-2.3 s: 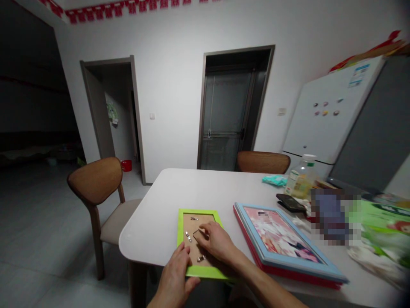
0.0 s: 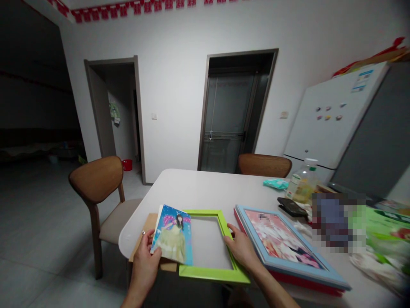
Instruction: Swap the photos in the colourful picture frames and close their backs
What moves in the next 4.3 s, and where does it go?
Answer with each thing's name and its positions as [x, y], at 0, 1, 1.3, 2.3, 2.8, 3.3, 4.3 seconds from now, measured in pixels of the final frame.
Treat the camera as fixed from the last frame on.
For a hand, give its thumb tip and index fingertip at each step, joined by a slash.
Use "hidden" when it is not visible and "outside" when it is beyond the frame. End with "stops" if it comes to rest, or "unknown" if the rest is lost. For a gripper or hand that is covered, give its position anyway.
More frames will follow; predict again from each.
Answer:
photo of a girl with cream insert sheet: [173, 234] [180, 239] [178, 228] [213, 238] [208, 238] stops
left hand: [159, 245]/[157, 229] [172, 265]/[178, 244] [173, 254]/[183, 232] [197, 270]/[194, 243] [197, 272]/[198, 248] [198, 268]/[206, 255] [152, 269]/[158, 241]
right hand: [227, 235]/[227, 223] [201, 236]/[199, 226] [190, 222]/[194, 206] [223, 228]/[219, 215] [217, 225]/[215, 216] [214, 231]/[212, 226] [187, 246]/[184, 236]

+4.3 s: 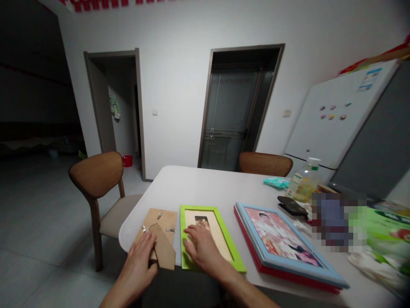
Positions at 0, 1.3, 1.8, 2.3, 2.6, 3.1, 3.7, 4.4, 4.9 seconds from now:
brown backing board with stand: [157, 234] [203, 232] [203, 232] [203, 233] [204, 234] [202, 237] stops
left hand: [152, 264]/[158, 237] [202, 264]/[202, 252] [198, 272]/[199, 248] [196, 273]/[198, 247] [196, 272]/[198, 246] [196, 272]/[199, 249] [195, 274]/[198, 248] [192, 277]/[197, 249] [192, 284]/[196, 252]
right hand: [187, 242]/[184, 233] [217, 250]/[210, 244] [218, 231]/[215, 235] [212, 251]/[204, 247] [207, 261]/[201, 261] [192, 234]/[190, 237] [190, 235]/[185, 237] [200, 223]/[196, 223] [194, 215]/[195, 217]

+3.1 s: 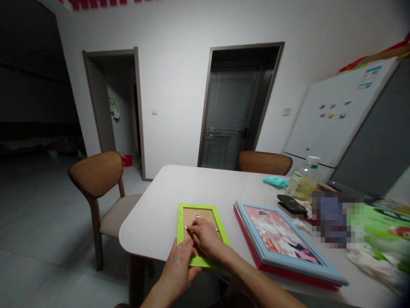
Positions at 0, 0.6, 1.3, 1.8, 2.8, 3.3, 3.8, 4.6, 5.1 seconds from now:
green picture frame: [203, 234] [202, 235] [202, 238] [202, 240] [206, 218] [276, 220] [284, 230] [209, 186] [208, 188]
brown backing board with stand: [202, 232] [202, 232] [202, 232] [202, 232] [206, 217] hidden hidden hidden hidden
light blue picture frame: [283, 236] [283, 236] [283, 236] [283, 236] [283, 236] [283, 236] [283, 236] [211, 199] [219, 193]
red picture frame: [275, 269] [275, 269] [275, 269] [275, 269] [275, 269] [275, 269] [275, 269] [208, 208] [212, 207]
left hand: [195, 269]/[199, 246] [194, 271]/[198, 245] [192, 274]/[196, 247] [192, 281]/[195, 250] [208, 249]/[209, 241] [264, 236]/[252, 222] [271, 263]/[261, 238] [197, 205]/[198, 194] [206, 179]/[194, 164]
right hand: [192, 231]/[189, 235] [189, 232]/[184, 235] [199, 221]/[196, 221] [193, 213]/[194, 215] [226, 221]/[222, 218] [293, 223]/[283, 210] [315, 238]/[301, 235] [224, 193]/[220, 191] [220, 177]/[226, 160]

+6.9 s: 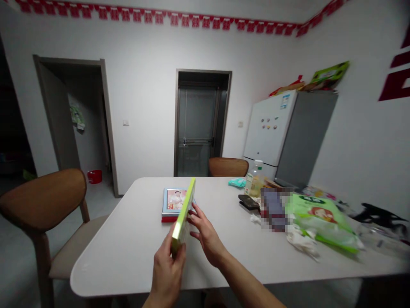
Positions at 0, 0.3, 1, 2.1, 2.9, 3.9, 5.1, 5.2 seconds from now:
green picture frame: [184, 214] [182, 259] [182, 264] [178, 263] stops
left hand: [183, 245]/[181, 229] [188, 294]/[200, 274] [189, 306]/[196, 286] outside/[177, 279] outside/[176, 280] outside/[175, 286] [162, 282]/[168, 256] [160, 282]/[167, 256]
right hand: [192, 219]/[189, 207] [205, 246]/[196, 231] [204, 257]/[200, 241] [184, 264]/[179, 265] [164, 257]/[163, 258] [175, 233]/[173, 232] [183, 267]/[180, 257] [182, 267]/[180, 257]

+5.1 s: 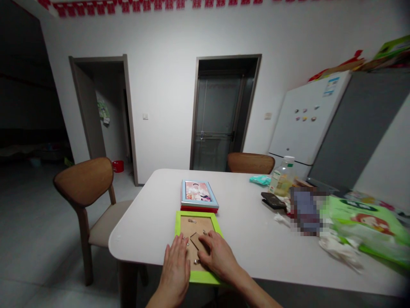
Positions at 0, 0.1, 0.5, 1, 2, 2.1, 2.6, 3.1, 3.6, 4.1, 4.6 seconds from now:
brown backing board with stand: [199, 242] [199, 242] [199, 242] [199, 242] [199, 244] [199, 243] [180, 230] [156, 238] [148, 236] stops
photo of a girl with cream insert sheet: hidden hidden hidden hidden hidden hidden hidden [195, 236] [187, 241] [196, 241] [202, 243]
left hand: [184, 261]/[188, 240] [181, 260]/[188, 239] [185, 260]/[193, 261] [186, 261]/[192, 261] [185, 260]/[192, 258] [185, 261]/[192, 250] [175, 264]/[181, 237] [150, 260]/[152, 240] [129, 251]/[134, 242] [188, 265]/[183, 240] [209, 280]/[199, 252]
right hand: [202, 252]/[200, 242] [202, 251]/[200, 243] [202, 251]/[199, 243] [202, 251]/[199, 243] [202, 251]/[198, 238] [202, 248]/[198, 237] [180, 236]/[181, 229] [168, 238]/[166, 233] [198, 259]/[196, 255] [210, 251]/[206, 254] [218, 245]/[216, 235]

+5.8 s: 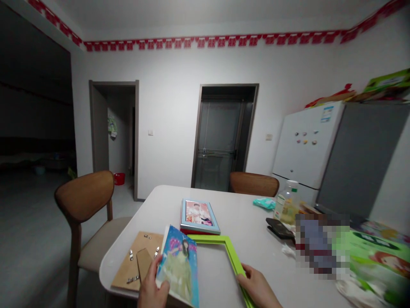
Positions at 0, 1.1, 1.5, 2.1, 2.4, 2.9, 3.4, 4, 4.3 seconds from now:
brown backing board with stand: [141, 260] [141, 260] [141, 260] [141, 260] [141, 260] [141, 260] [141, 260] [143, 259] [149, 264]
photo of a girl with cream insert sheet: [179, 266] [186, 272] [185, 269] [203, 243] [206, 250] [215, 271] stops
left hand: [163, 278]/[164, 254] [173, 300]/[189, 278] [177, 294]/[193, 274] [191, 250]/[192, 244] [194, 255]/[190, 246] [196, 306]/[204, 277] [196, 307]/[206, 282] [125, 292]/[132, 268] [133, 293]/[137, 282]
right hand: [239, 273]/[230, 263] [199, 262]/[194, 250] unknown

